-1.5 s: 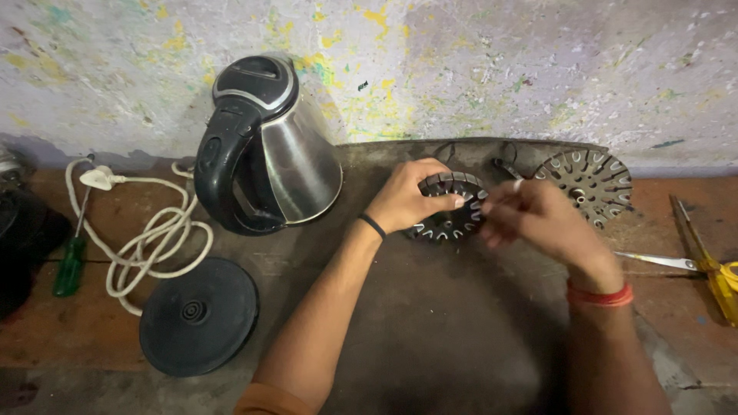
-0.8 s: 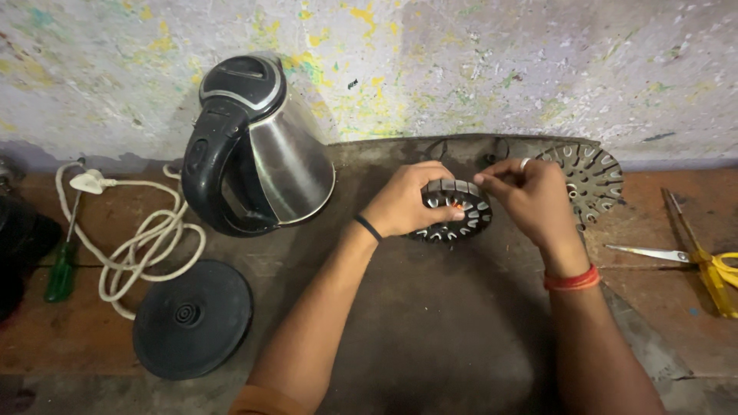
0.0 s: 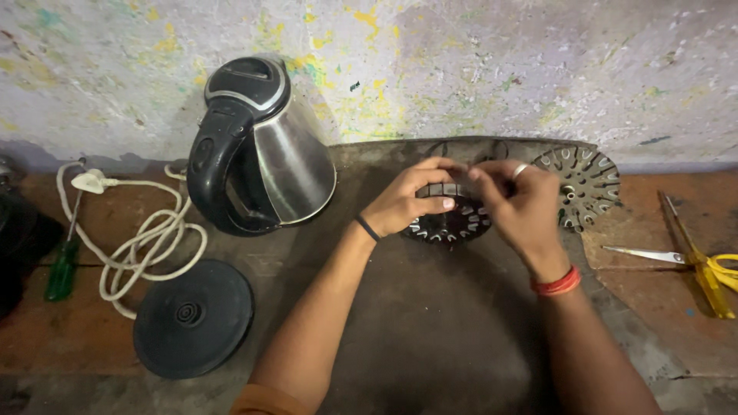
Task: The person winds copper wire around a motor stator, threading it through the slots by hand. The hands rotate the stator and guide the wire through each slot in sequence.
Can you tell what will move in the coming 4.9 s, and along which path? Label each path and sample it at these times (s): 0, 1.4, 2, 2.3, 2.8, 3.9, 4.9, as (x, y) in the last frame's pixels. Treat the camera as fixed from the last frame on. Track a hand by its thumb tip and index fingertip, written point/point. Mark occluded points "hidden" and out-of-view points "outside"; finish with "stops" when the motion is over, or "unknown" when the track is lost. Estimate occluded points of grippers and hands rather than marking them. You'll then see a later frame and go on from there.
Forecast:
dark slotted motor stator with white insulation: (450, 213) (430, 206) stops
left hand: (452, 206)/(456, 192) (420, 162)/(433, 176) (418, 169)/(426, 180) (417, 170)/(430, 179) (415, 170)/(428, 181) (446, 198)/(436, 191) (434, 190)/(428, 180)
right hand: (476, 172)/(478, 168) (439, 196)/(444, 198) (434, 206)/(437, 205) (433, 214)/(437, 211) (421, 243)/(431, 242) (498, 170)/(489, 166) (445, 194)/(444, 182)

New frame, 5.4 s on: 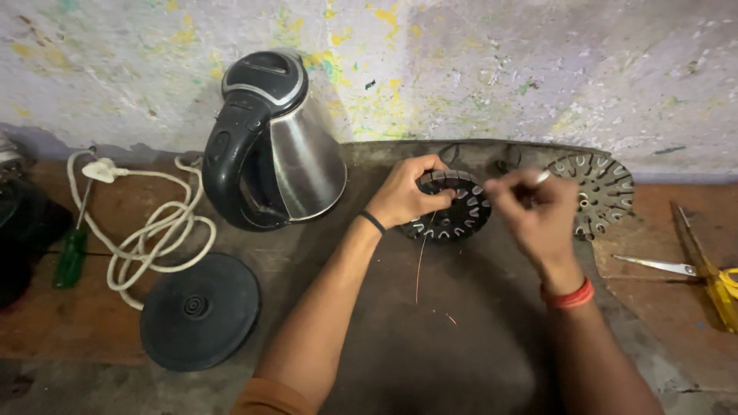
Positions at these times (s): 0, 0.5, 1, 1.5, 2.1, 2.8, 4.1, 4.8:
dark slotted motor stator with white insulation: (447, 205) (449, 204) (452, 205) (455, 208) (461, 215) (463, 217) (456, 215) (454, 214)
thin copper wire: (417, 271) (453, 282) (451, 237) (467, 255) (487, 278) (491, 282) (493, 309) hidden
left hand: (452, 197)/(445, 184) (456, 196)/(449, 184) (458, 199)/(451, 187) (467, 209)/(457, 189) (472, 222)/(461, 198) (470, 215)/(464, 197) (465, 209)/(468, 190) (464, 207)/(477, 183)
right hand: (488, 181)/(493, 184) (444, 234)/(446, 228) (464, 274)/(459, 277) (510, 175)/(509, 183) (495, 174)/(497, 180) (489, 178)/(489, 175) (480, 226)/(485, 212) (472, 210)/(491, 209)

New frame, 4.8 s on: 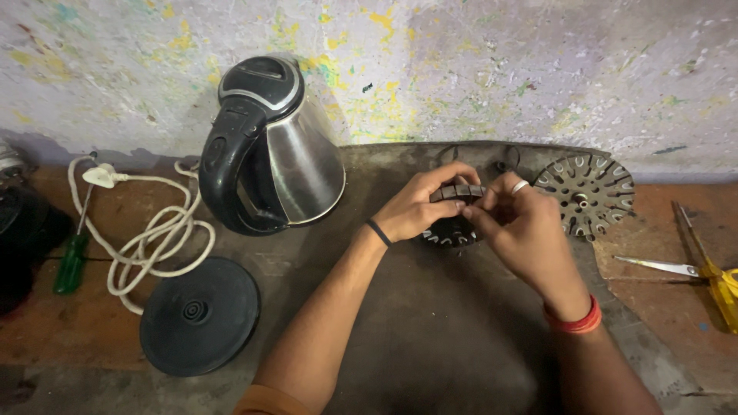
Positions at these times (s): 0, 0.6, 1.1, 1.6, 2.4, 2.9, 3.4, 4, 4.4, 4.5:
dark slotted motor stator with white insulation: (453, 216) (453, 214) (456, 213) (458, 211) (450, 206) (450, 207) (450, 204) stops
thin copper wire: hidden hidden (481, 291) (484, 303) (489, 290) (499, 304) (446, 249) (433, 270) stops
left hand: (463, 208)/(476, 184) (461, 204)/(467, 182) (460, 200)/(469, 178) (459, 199)/(463, 185) (444, 183)/(449, 181) (445, 182)/(448, 177) (457, 189)/(451, 187) (452, 180)/(449, 179) stops
right hand: (471, 211)/(491, 210) (475, 226)/(476, 217) (467, 225)/(465, 217) (461, 252)/(462, 238) (470, 229)/(468, 219) (471, 253)/(462, 246) (458, 303)/(450, 296) (471, 189)/(462, 176) (470, 188)/(466, 182) (470, 189)/(466, 182)

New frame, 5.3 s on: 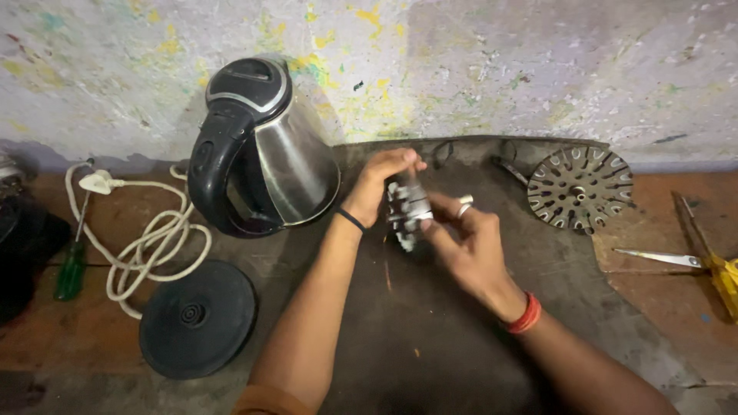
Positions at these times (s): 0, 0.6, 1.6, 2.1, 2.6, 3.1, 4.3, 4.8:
dark slotted motor stator with white insulation: (407, 211) (387, 224) (391, 227) (393, 228) (402, 222) (430, 214) (435, 214) (429, 216)
thin copper wire: (387, 274) (381, 278) (378, 280) (378, 281) (383, 281) (420, 306) hidden (470, 272)
left hand: (407, 159)/(410, 170) (410, 178)/(400, 182) (418, 184)/(404, 188) (421, 184)/(403, 186) (424, 176)/(421, 183) (420, 157)/(415, 170) (440, 204)/(451, 176) (441, 202)/(448, 177)
right hand: (425, 223)/(424, 200) (410, 230)/(403, 212) (428, 220)/(419, 207) (425, 220)/(415, 205) (435, 205)/(434, 192) (467, 184)/(468, 188) (521, 354)/(504, 347) (446, 220)/(444, 221)

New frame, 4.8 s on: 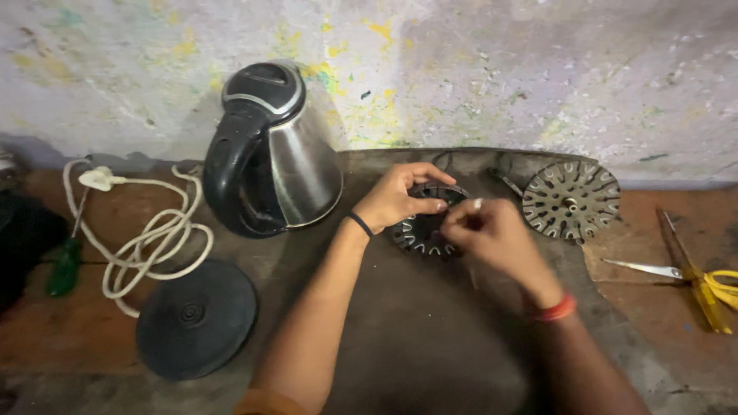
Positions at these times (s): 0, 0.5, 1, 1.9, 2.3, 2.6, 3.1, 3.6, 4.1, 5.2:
dark slotted motor stator with white insulation: (432, 221) (437, 223) (446, 228) (448, 237) (443, 230) (438, 226) stops
thin copper wire: (473, 277) (498, 267) (490, 269) hidden hidden hidden hidden hidden hidden hidden
left hand: (445, 209)/(452, 184) (450, 219)/(453, 189) (461, 227)/(467, 203) (458, 208)/(471, 204) (448, 197)/(458, 195) (439, 188)/(450, 188) (437, 183)/(440, 186) (440, 183)/(450, 184) (440, 178)/(444, 187) (438, 180)/(439, 191)
right hand: (450, 226)/(448, 227) (490, 182)/(487, 185) (482, 192)/(480, 191) (475, 209)/(468, 204) (470, 214)/(470, 219) (454, 209)/(460, 208) (451, 204)/(457, 206) (447, 211)/(454, 218) (450, 208)/(457, 214) (455, 214)/(459, 207)

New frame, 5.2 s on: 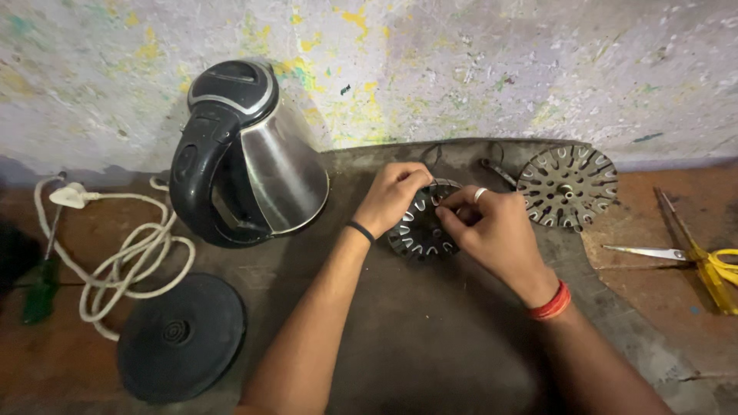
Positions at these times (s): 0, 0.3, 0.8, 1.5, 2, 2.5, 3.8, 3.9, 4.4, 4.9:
thin copper wire: hidden (467, 288) (467, 291) (471, 294) (471, 306) (471, 321) hidden hidden hidden hidden
left hand: (425, 176)/(427, 188) (427, 175)/(427, 189) (428, 178)/(425, 190) (428, 177)/(429, 186) (427, 178)/(425, 188) (426, 183)/(440, 182) (446, 211)/(439, 182) stops
right hand: (444, 211)/(448, 204) (444, 220)/(447, 211) (442, 226)/(444, 217) (446, 225)/(447, 216) (452, 245)/(452, 234) (462, 274)/(444, 272) (486, 246)/(492, 254) (480, 226)/(491, 233) (456, 228)/(455, 224) (495, 200)/(505, 201)

